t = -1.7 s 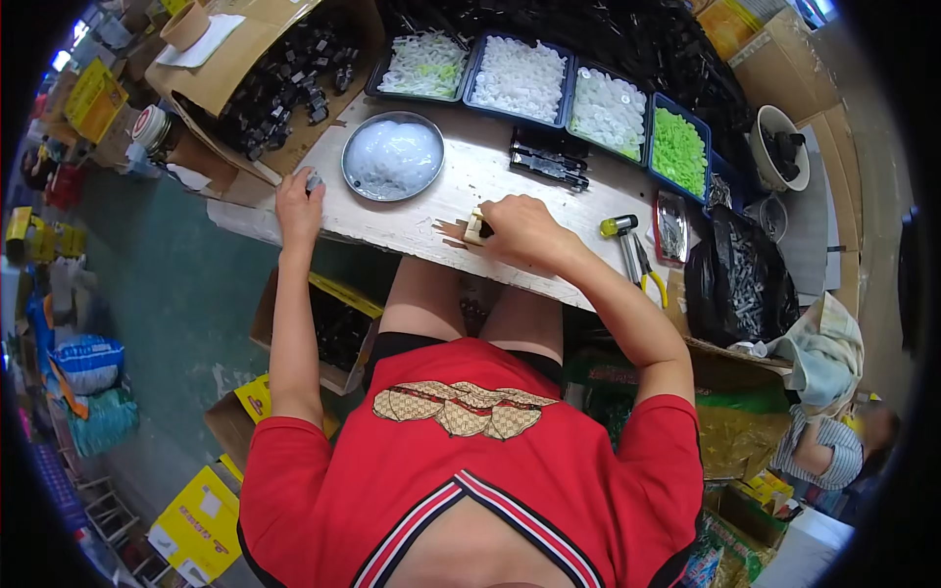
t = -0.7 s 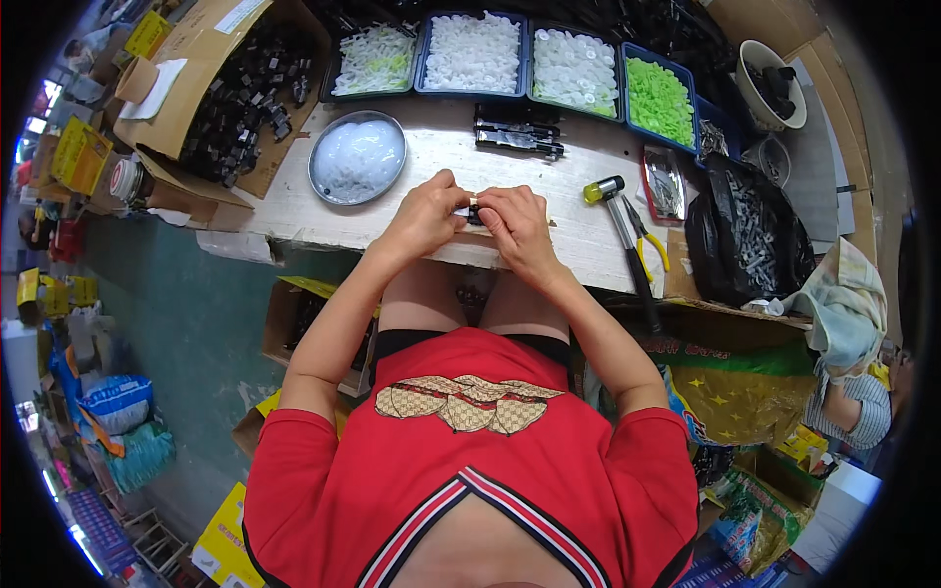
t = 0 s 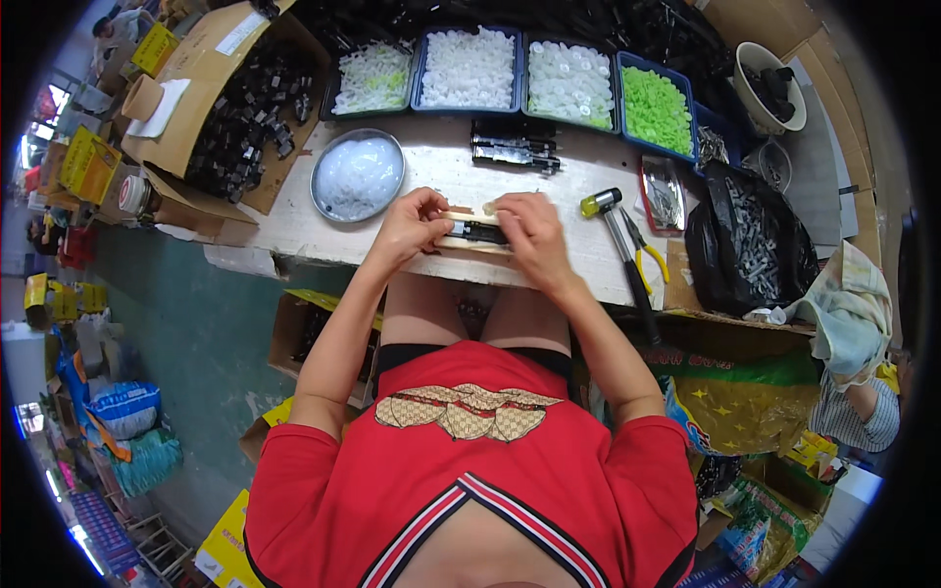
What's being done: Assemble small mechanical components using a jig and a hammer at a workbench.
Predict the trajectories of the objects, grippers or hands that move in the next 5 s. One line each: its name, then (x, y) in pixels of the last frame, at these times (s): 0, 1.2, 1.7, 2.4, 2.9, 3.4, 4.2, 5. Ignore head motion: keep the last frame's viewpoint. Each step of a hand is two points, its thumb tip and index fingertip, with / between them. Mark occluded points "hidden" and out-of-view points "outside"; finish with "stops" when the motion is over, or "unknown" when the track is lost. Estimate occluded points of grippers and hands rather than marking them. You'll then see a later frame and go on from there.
small white plastic gear: hidden hidden hidden (456, 82) (487, 208) (481, 211) (472, 214) (467, 217)
left hand: (452, 225)/(447, 214) (449, 78)/(448, 77) (474, 83)/(466, 75) (449, 85)/(458, 81) (477, 208)/(483, 192) (468, 213)/(474, 194) unknown
right hand: (507, 213)/(506, 208) (668, 203)/(665, 200) (663, 203)/(661, 197) (619, 185)/(618, 180) (502, 201)/(498, 194) (497, 208)/(492, 202) (490, 213)/(484, 208) (483, 216)/(482, 210)

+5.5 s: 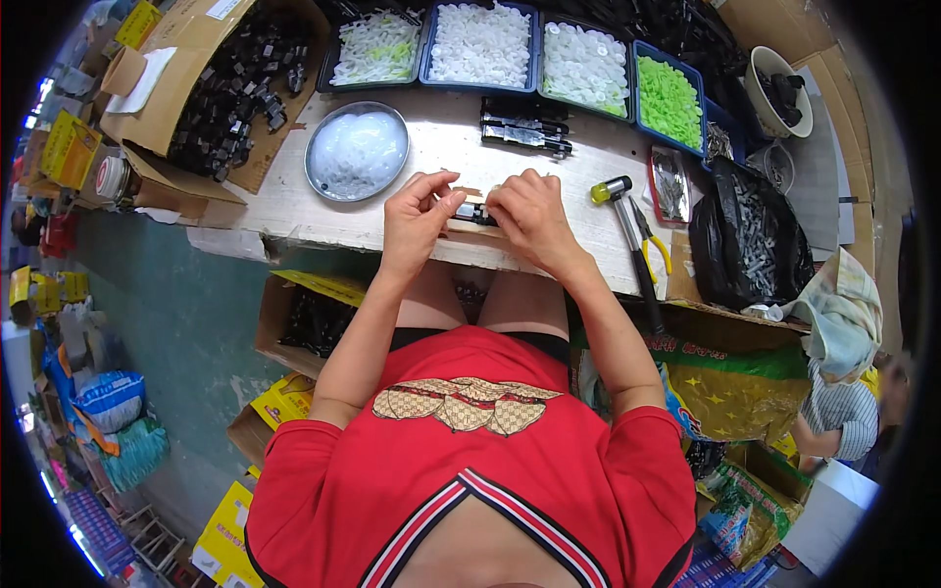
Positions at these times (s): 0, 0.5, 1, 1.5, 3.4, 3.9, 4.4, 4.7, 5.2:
left hand: (462, 194)/(458, 177) (468, 212)/(473, 195) (477, 211)/(474, 193) (556, 81)/(556, 82) (479, 202)/(481, 186) (481, 228)/(490, 205) (560, 184)/(556, 165) (637, 110)/(641, 109) (645, 92)/(646, 91)
right hand: (494, 209)/(496, 205) (493, 211)/(495, 208) (541, 193)/(548, 187) (585, 217)/(594, 216) (508, 213)/(509, 207) (508, 225)/(502, 216) (606, 209)/(605, 204) (645, 220)/(643, 215) (661, 194)/(660, 191)

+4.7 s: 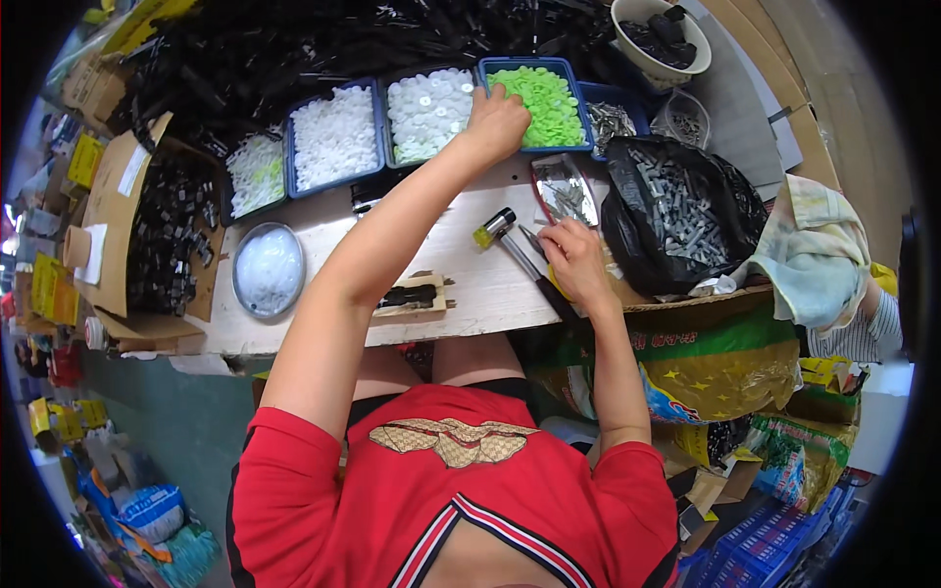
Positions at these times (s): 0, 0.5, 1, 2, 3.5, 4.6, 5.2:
small green plastic gear: hidden hidden (450, 172) (379, 294) (385, 292) hidden (383, 295)
thin metal pin: hidden hidden (576, 183) (384, 279) hidden hidden hidden
left hand: (509, 129)/(515, 126) (512, 107)/(514, 105) (452, 176)/(462, 166) (378, 295)/(389, 279) (384, 299)/(379, 291) (397, 296)/(396, 287) (281, 167)/(277, 161)
right hand: (547, 240)/(545, 236) (564, 203)/(564, 200) (570, 199)/(571, 198) (386, 270)/(387, 269) (407, 291)/(405, 286) (584, 195)/(585, 189) (675, 215)/(678, 201)

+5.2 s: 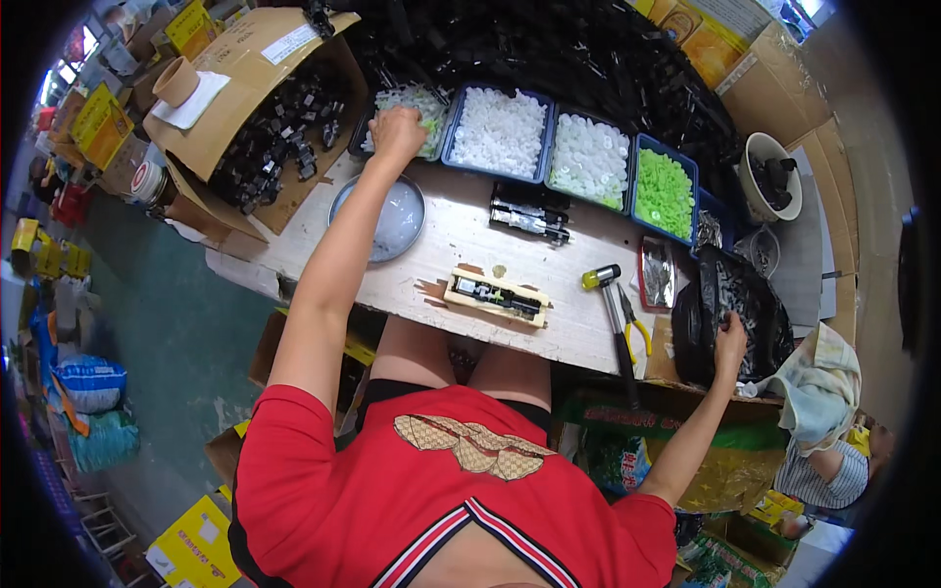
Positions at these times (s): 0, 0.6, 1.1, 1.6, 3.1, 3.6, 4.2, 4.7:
pale green plastic plunger: hidden (409, 113) (395, 129) (356, 216) (471, 263) (469, 279) (517, 301) (518, 299)
gray plastic cylinder: hidden hidden (738, 321) (692, 281) (492, 271) (481, 281) (535, 307) (533, 304)
left hand: (420, 130)/(416, 122) (419, 112)/(414, 110) (388, 133)/(390, 128) (354, 217)/(358, 208) (458, 253)/(463, 245) (467, 261)/(474, 258) (492, 299)/(495, 284) (491, 300)/(495, 281)
right hand: (722, 324)/(727, 313) (724, 322)/(729, 319) (736, 316)/(742, 311) (693, 284)/(699, 271) (502, 279)/(503, 265) (500, 286)/(497, 273) (546, 311)/(548, 304) (533, 304)/(533, 300)

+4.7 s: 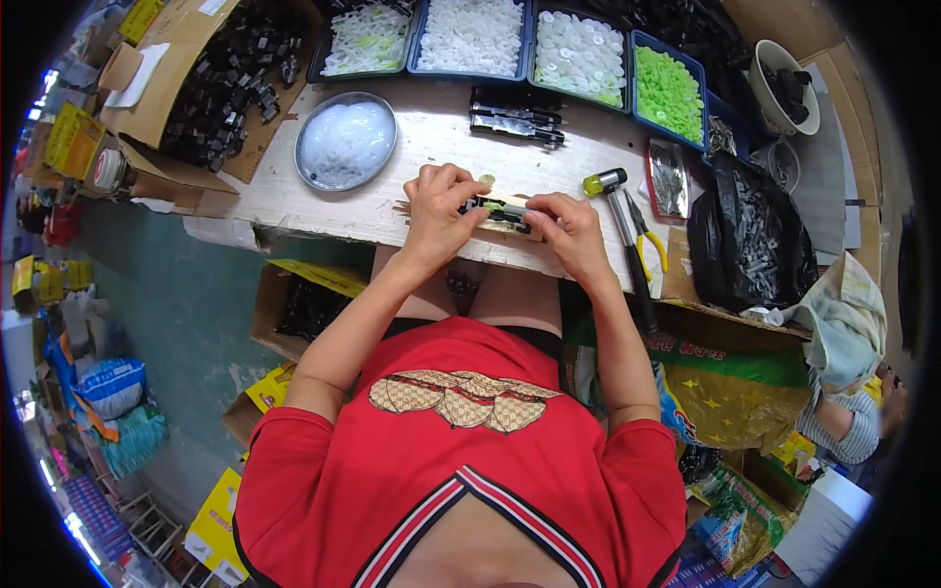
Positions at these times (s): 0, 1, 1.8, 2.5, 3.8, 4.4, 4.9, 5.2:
black plastic gearbox cover: hidden hidden hidden hidden hidden hidden (596, 146) (506, 204)
left hand: (482, 215)/(484, 194) (480, 216)/(479, 214) (480, 225)/(480, 220) (469, 227)/(474, 219) (458, 224)/(463, 214) (471, 227)/(475, 218) (475, 216)/(478, 205) (477, 210)/(479, 194)
right hand: (530, 216)/(530, 211) (528, 217)/(541, 216) (618, 10)/(629, 10) outside (667, 15)/(660, 1) (658, 4)/(683, 1) (584, 121)/(566, 118) (508, 215)/(502, 192)

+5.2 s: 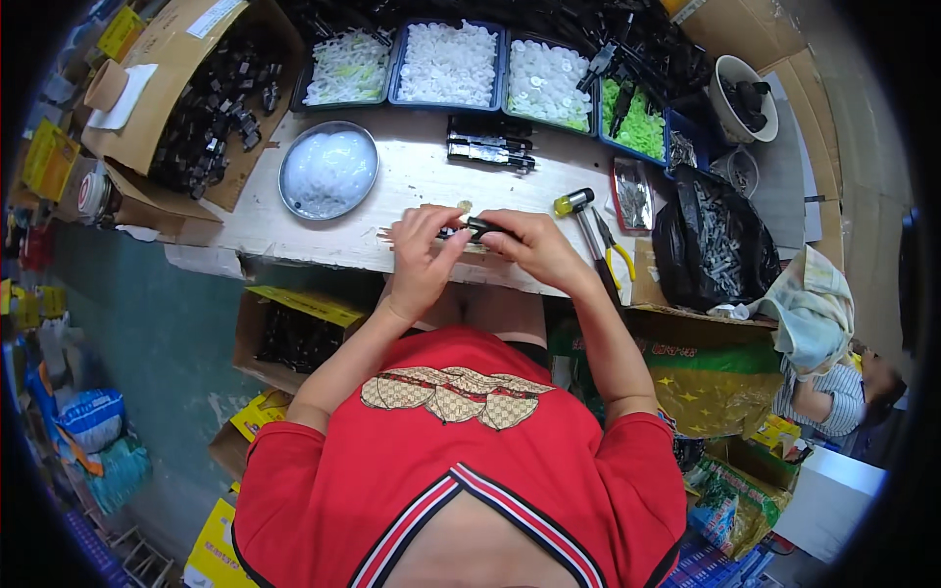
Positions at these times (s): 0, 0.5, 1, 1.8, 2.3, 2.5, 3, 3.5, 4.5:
black plastic gearbox cover: (485, 228) (456, 223) (445, 227) (476, 234) stops
yellow-tipped hammer: (597, 254) (597, 254) (597, 254) (590, 249) (565, 271) (559, 277) (560, 277) (534, 245) (591, 257)
left hand: (459, 235)/(460, 220) (427, 224)/(425, 195) (426, 240)/(437, 209) (421, 239)/(466, 230) (424, 240)/(466, 231) (430, 238)/(464, 230) (431, 232)/(464, 215) (428, 231)/(458, 184) (451, 239)/(468, 223)
right hand: (487, 238)/(481, 216) (463, 237)/(462, 212) (458, 243)/(453, 218) (579, 234)/(582, 222) (530, 253)/(532, 230) (522, 255)/(525, 236) (522, 253)/(524, 236) (503, 222)/(503, 206) (568, 216)/(568, 207)

